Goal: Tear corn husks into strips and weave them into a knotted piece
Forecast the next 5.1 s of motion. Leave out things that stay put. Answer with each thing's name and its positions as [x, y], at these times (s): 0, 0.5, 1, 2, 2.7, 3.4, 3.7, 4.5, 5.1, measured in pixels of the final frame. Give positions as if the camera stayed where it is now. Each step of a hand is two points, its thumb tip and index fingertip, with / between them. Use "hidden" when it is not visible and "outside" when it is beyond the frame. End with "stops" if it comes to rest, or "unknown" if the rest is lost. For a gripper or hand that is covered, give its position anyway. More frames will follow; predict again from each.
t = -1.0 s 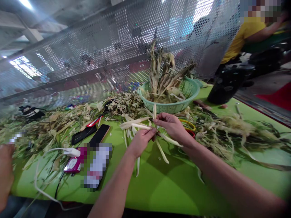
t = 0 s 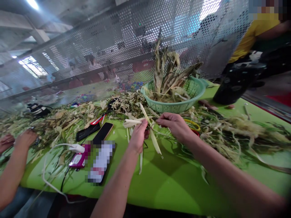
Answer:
knotted piece of corn husk strips: [150, 124] [150, 123] [149, 121] [155, 125] [161, 124] [153, 124] [153, 123] [154, 126] [157, 126]
left hand: [147, 120]/[149, 124] [145, 119]/[149, 122] [150, 121]/[152, 124] [160, 128]/[159, 127] [165, 131]/[164, 130] [153, 124]/[153, 127] [152, 123]/[152, 126] [155, 131]/[160, 130] [162, 131]/[162, 134]
right hand: [156, 120]/[159, 124] [157, 118]/[160, 121] [151, 126]/[155, 132] [155, 122]/[156, 124] [158, 117]/[160, 120] [155, 123]/[158, 128] [155, 121]/[156, 125] [152, 128]/[150, 127] [154, 124]/[155, 127]

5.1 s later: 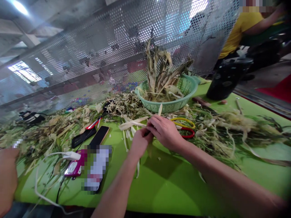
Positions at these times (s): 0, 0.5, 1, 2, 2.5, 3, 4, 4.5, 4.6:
knotted piece of corn husk strips: [151, 127] [142, 122] [141, 123] [145, 125] [145, 125] [146, 124] [145, 122] [148, 126] [148, 125]
left hand: [156, 132]/[157, 135] [140, 121]/[145, 123] [139, 121]/[140, 123] [144, 126]/[144, 126] [144, 127]/[142, 125] [144, 125]/[143, 122] [145, 124]/[145, 123] [150, 128]/[152, 130] [149, 128]/[151, 130]
right hand: [148, 125]/[149, 128] [149, 121]/[150, 120] [145, 128]/[148, 131] [146, 125]/[146, 126] [147, 123]/[150, 126] stops

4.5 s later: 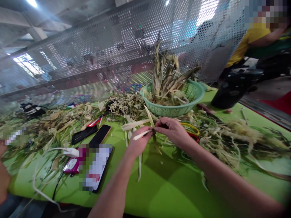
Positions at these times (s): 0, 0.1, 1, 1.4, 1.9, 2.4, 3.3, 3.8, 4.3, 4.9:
knotted piece of corn husk strips: [153, 128] [153, 128] [151, 128] [150, 127] [149, 129] [147, 127] [153, 133] [146, 125] [146, 125] [147, 128]
left hand: [155, 131]/[157, 133] [154, 130]/[156, 133] [154, 132]/[156, 131] [151, 129]/[152, 131] [151, 131]/[153, 132] [145, 125]/[149, 126] [159, 136]/[160, 136] [146, 125]/[148, 121] [146, 126]/[146, 122] [148, 128]/[149, 129]
right hand: [154, 127]/[157, 130] [153, 126]/[156, 129] [155, 128]/[154, 129] [154, 129]/[154, 127] [152, 131]/[152, 130] [149, 128]/[152, 132] [153, 129]/[154, 130] [151, 128]/[154, 133] [152, 127]/[154, 129] [153, 128]/[149, 125]

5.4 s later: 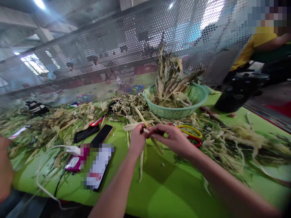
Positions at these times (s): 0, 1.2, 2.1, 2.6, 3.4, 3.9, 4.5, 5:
knotted piece of corn husk strips: [148, 130] [153, 128] [149, 129] [153, 131] [155, 131] [151, 131] [153, 132] [154, 132]
left hand: [151, 131]/[151, 127] [153, 130]/[156, 127] [151, 128]/[152, 129] [157, 136]/[156, 137] [157, 134]/[158, 135] [155, 136]/[154, 130] [153, 138]/[153, 129] [154, 139]/[154, 128]
right hand: [153, 135]/[150, 136] [155, 127]/[157, 130] [154, 128]/[152, 129] [155, 130]/[157, 130] [160, 124]/[160, 124] [155, 133]/[152, 130] [157, 134]/[159, 140] [163, 136]/[164, 141]

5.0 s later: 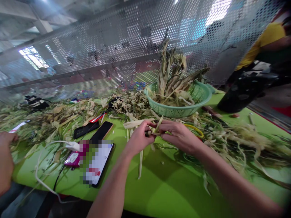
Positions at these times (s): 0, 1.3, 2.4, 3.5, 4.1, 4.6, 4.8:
left hand: [154, 137]/[155, 127] [158, 138]/[156, 127] [155, 136]/[153, 126] [155, 130]/[152, 132] [148, 130]/[150, 125] [153, 129]/[154, 130] [153, 128]/[156, 125]
right hand: [164, 134]/[166, 139] [164, 135]/[167, 137] [157, 132]/[159, 134] [153, 134]/[153, 127] [157, 129]/[160, 125] [158, 129]/[158, 126] [156, 130]/[156, 123]

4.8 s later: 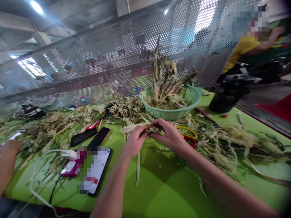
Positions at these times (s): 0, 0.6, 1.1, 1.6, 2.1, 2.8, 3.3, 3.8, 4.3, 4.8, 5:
knotted piece of corn husk strips: [150, 130] [151, 129] [151, 130] [154, 133] [152, 130] [150, 129] [148, 127] [152, 129] [153, 133] [157, 138] [157, 137]
left hand: [147, 132]/[151, 129] [151, 133]/[152, 128] [153, 136]/[153, 132] [159, 143]/[160, 142] [153, 134]/[154, 134] [149, 131]/[151, 128] [144, 129]/[144, 128] [152, 132]/[154, 135] [156, 137]/[156, 138] [161, 143]/[160, 146] [161, 142]/[159, 147]
right hand: [150, 134]/[150, 127] [152, 129]/[152, 126] [151, 131]/[151, 129] [153, 127]/[156, 128] [154, 125]/[156, 128] [151, 129]/[155, 134] [153, 127]/[158, 133] [154, 126]/[152, 126] [155, 126]/[153, 118] [153, 130]/[156, 132] [153, 128]/[155, 130]

